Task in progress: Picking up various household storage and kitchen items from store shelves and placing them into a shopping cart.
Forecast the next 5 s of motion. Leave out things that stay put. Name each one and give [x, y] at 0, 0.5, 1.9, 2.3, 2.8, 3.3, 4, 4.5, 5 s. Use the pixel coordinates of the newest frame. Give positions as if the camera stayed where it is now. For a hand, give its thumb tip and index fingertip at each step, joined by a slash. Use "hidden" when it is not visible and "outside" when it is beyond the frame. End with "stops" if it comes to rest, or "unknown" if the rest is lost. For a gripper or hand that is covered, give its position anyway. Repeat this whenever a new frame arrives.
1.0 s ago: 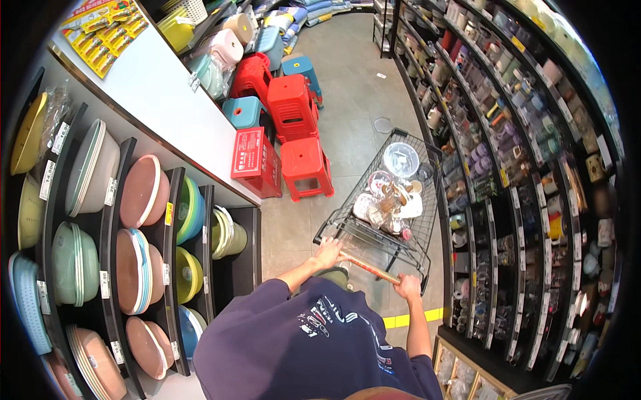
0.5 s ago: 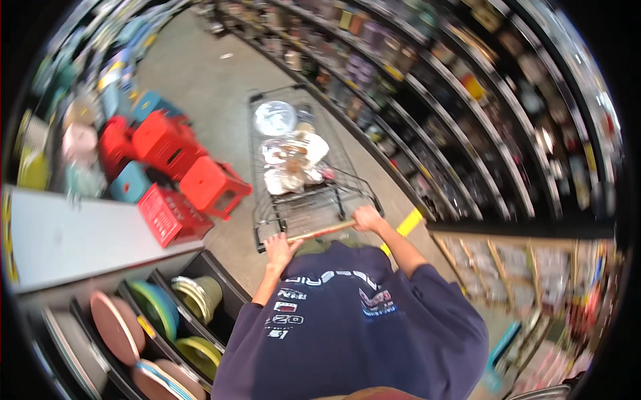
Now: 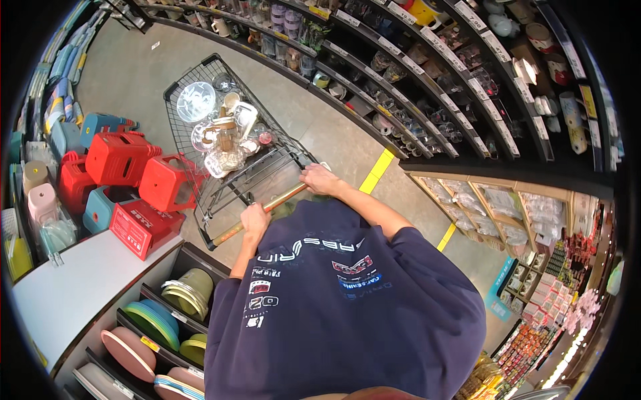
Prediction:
black wire shopping cart: [230, 145] [234, 136] [224, 138] [213, 129] [208, 123] [200, 111] [182, 86] [182, 86] [180, 106]
left hand: [269, 211]/[263, 208] [262, 213]/[258, 214] [257, 185]/[251, 187] [248, 179]/[239, 176] [234, 178]/[225, 183] [223, 165]/[213, 171] [196, 138]/[187, 145] [193, 140]/[186, 142] [193, 146]/[186, 148]
right hand: [310, 191]/[306, 183] [361, 161]/[360, 159] [350, 204]/[352, 203] [336, 210]/[341, 205] [329, 211]/[333, 206] [320, 174]/[318, 174] [305, 147]/[304, 148] [314, 163]/[314, 163] [331, 195]/[331, 197]

